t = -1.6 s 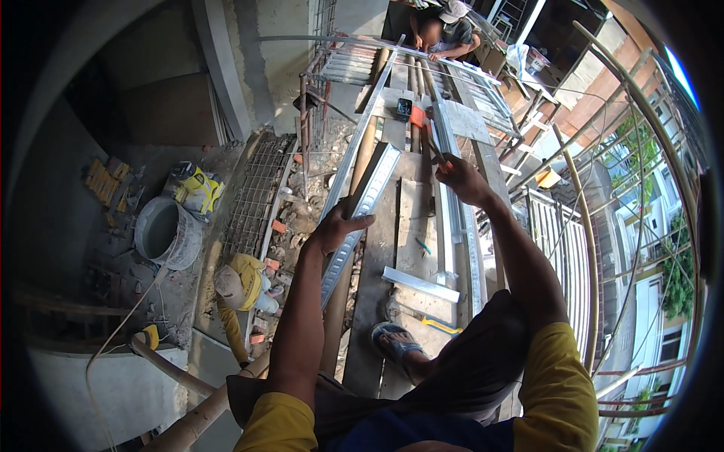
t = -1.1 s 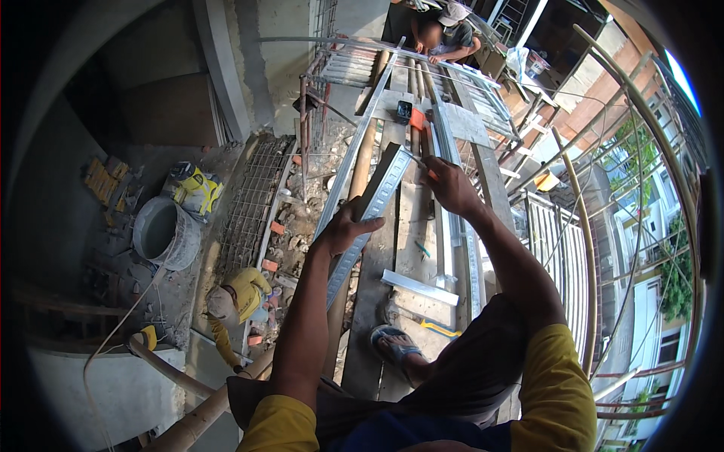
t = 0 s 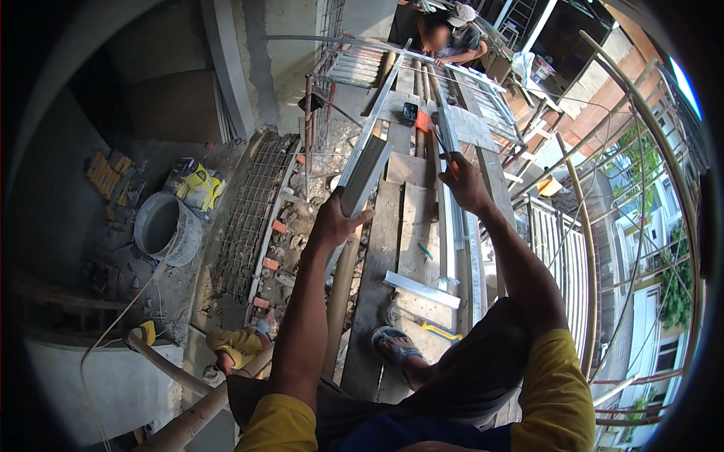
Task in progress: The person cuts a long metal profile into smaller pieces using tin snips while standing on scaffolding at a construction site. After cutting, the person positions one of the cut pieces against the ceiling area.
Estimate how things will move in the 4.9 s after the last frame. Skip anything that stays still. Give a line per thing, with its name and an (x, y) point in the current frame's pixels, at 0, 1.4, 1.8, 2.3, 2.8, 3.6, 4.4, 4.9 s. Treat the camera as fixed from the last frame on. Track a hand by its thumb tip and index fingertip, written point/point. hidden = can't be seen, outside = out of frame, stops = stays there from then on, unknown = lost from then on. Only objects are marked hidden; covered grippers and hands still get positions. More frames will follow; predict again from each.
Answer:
short silver metal channel profile: (354, 201) (315, 195) (317, 194) (316, 193) (316, 189) (325, 159) (371, 167) (375, 175)
orange-handled tin snips: (448, 158) (390, 230) (397, 228) (390, 224) (384, 219) (397, 200) (423, 188) (423, 185)
left hand: (371, 214)/(354, 192) (295, 163)/(294, 169) (282, 163)/(282, 176) (281, 161)/(279, 168) (290, 161)/(279, 162) (350, 157)/(319, 143) (376, 159)/(382, 163) (358, 159)/(386, 173)
right hand: (443, 174)/(446, 160) (396, 252)/(389, 235) (394, 258)/(400, 238) (392, 258)/(395, 238) (387, 251)/(386, 237) (391, 240)/(402, 211) (416, 227)/(432, 197) (414, 222)/(429, 189)

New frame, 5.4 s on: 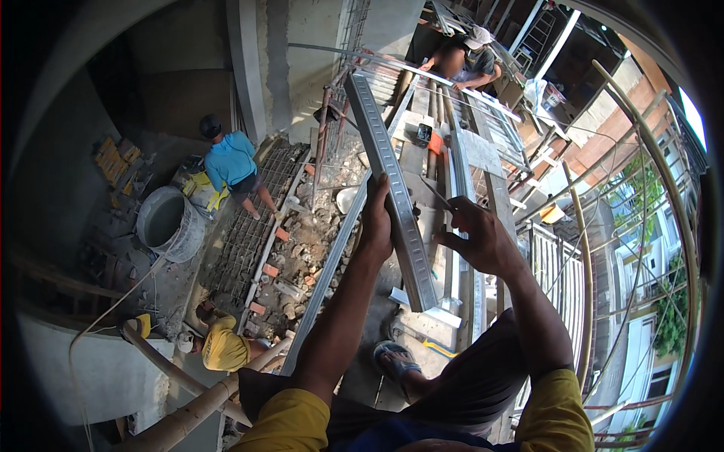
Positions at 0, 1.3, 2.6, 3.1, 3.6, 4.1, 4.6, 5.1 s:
short silver metal channel profile: (391, 190) (360, 191) (355, 188) (362, 179) (379, 196) (382, 201) (383, 202) (390, 209)
orange-handled tin snips: (447, 205) (448, 211) (441, 215) (450, 203) (462, 193) (462, 190) (457, 183) (466, 175)
left hand: (382, 174)/(396, 179) (363, 175)/(341, 183) (360, 173)/(340, 178) (380, 189)/(355, 174) (365, 215)/(369, 190) (370, 222)/(375, 198) (373, 219)/(374, 197) (382, 223)/(384, 203)
right hand: (438, 239)/(451, 211) (448, 241)/(451, 212) (440, 244)/(444, 221) (441, 230)/(448, 209) (453, 217)/(450, 202) (452, 208)/(454, 212) (457, 197)/(460, 197) (468, 196)/(469, 181)

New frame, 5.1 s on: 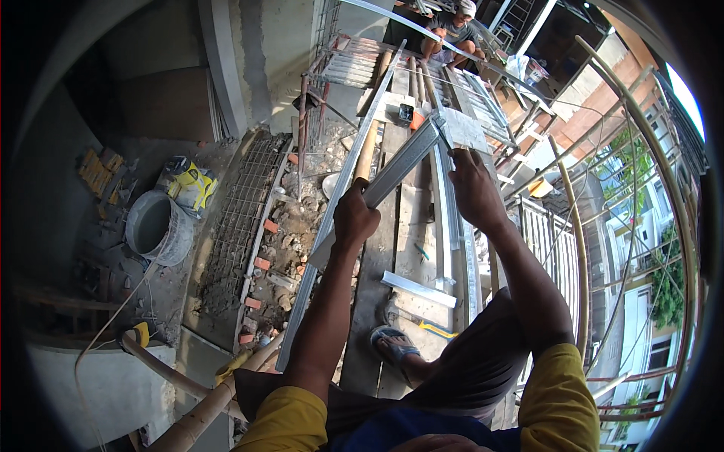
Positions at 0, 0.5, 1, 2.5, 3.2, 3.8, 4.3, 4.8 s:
short silver metal channel profile: (374, 192) (379, 193) (362, 189) (360, 195) (356, 194) (357, 200) (351, 197) (345, 191)
orange-handled tin snips: (451, 151) (455, 153) (456, 176) (406, 249) (405, 199) (405, 220) (401, 219) (410, 232)
left hand: (368, 207)/(368, 186) (372, 206)/(369, 188) (367, 204)/(359, 186) (365, 205)/(359, 184) (363, 202)/(354, 186) (362, 208)/(354, 193) (351, 203)/(346, 192) (356, 200)/(345, 186)
right hand: (454, 173)/(455, 157) (459, 167)/(458, 155) (451, 192)/(444, 173) (399, 276)/(398, 274) (409, 221)/(412, 218) (403, 243)/(393, 223) (408, 239)/(404, 231) (408, 245)/(388, 232)

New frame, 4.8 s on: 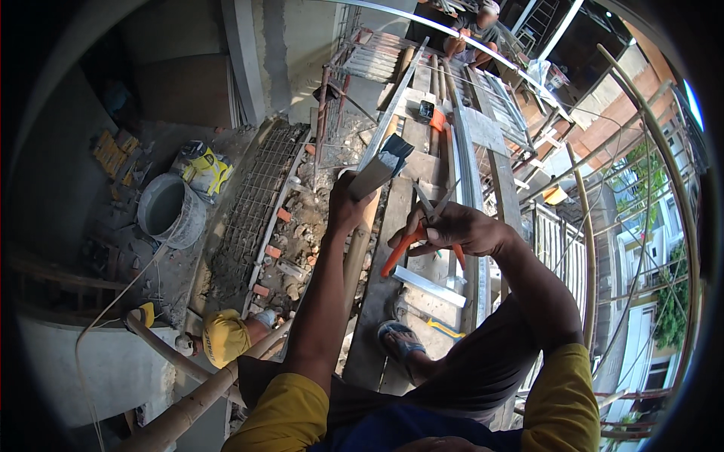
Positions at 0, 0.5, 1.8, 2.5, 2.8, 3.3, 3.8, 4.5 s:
short silver metal channel profile: (364, 183) (376, 192) (373, 182) (355, 186) (356, 186) (358, 187) (347, 183) (383, 187)
orange-handled tin snips: (429, 226) (426, 241) (433, 168) (415, 175) (418, 174) (431, 178) (426, 187) (414, 183)
left hand: (374, 192)/(364, 178) (378, 198)/(375, 181) (367, 189)/(361, 180) (360, 198)/(353, 186) (354, 196)/(349, 186) (353, 198)/(351, 186) (352, 200)/(342, 185) (398, 183)/(396, 185)
right hand: (426, 239)/(406, 225) (424, 251)/(407, 254) (439, 186)/(441, 179) (428, 194)/(438, 183) (431, 196)/(438, 190) (439, 207)/(436, 196) (441, 206)/(434, 197) (432, 199)/(422, 189)

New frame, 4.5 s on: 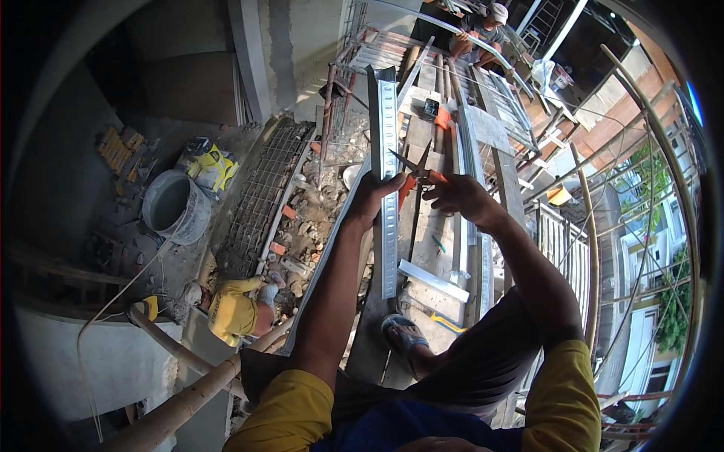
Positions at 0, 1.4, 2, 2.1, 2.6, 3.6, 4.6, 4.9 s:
short silver metal channel profile: (387, 179) (377, 165) (378, 171) (377, 172) (372, 176) (365, 172) (383, 184) (372, 185)
orange-handled tin snips: (417, 175) (471, 144) (469, 154) (470, 155) (464, 167) (466, 154) (468, 157) (459, 184)
left hand: (401, 175)/(400, 177) (390, 184)/(369, 161) (385, 195)/(369, 167) (384, 195)/(369, 168) (372, 201)/(361, 172) (377, 194)/(367, 172) (394, 208)/(390, 185) (372, 203)/(375, 181)
right hand: (435, 190)/(425, 181) (466, 164)/(472, 143) (468, 171)/(473, 158) (468, 171)/(473, 159) (460, 181)/(465, 181) (461, 171)/(463, 158) (459, 169)/(460, 168) (462, 196)/(446, 203)

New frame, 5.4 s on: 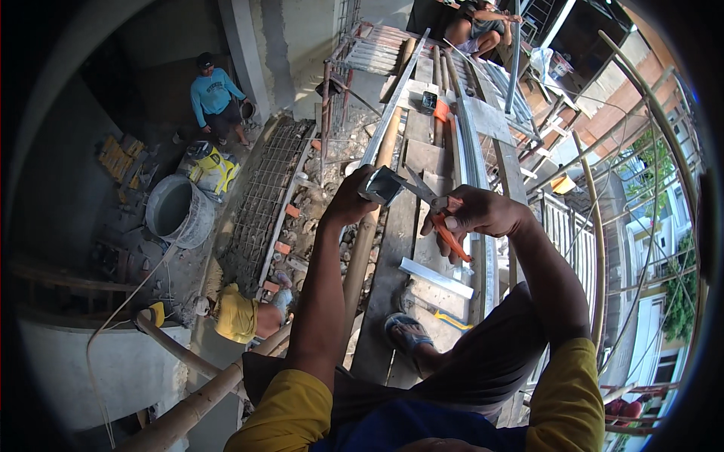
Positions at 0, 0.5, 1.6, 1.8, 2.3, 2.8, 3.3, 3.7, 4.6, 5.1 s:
short silver metal channel profile: (374, 188) (373, 185) (370, 184) (342, 170) (354, 172) (372, 173) (379, 173) (384, 174) (368, 175) (379, 180)
orange-handled tin snips: (439, 208) (430, 188) (442, 198) (443, 204) (438, 185) (459, 145) (446, 171) (439, 184) (426, 201) (427, 206)
left hand: (377, 204)/(378, 181) (372, 206)/(375, 183) (363, 205)/(362, 180) (356, 201)/(351, 187) (375, 187)/(371, 180) (392, 190)/(385, 173) (396, 190)/(379, 164) (400, 192)/(383, 168) (373, 192)/(367, 168) (378, 195)/(377, 175)
right hand: (449, 228)/(433, 232) (431, 208)/(437, 207) (450, 211)/(451, 207) (453, 212)/(449, 208) (444, 214)/(421, 190) (472, 162)/(440, 136) (459, 171)/(430, 173) (447, 191)/(428, 200) (436, 217)/(419, 204) (432, 222)/(417, 223)

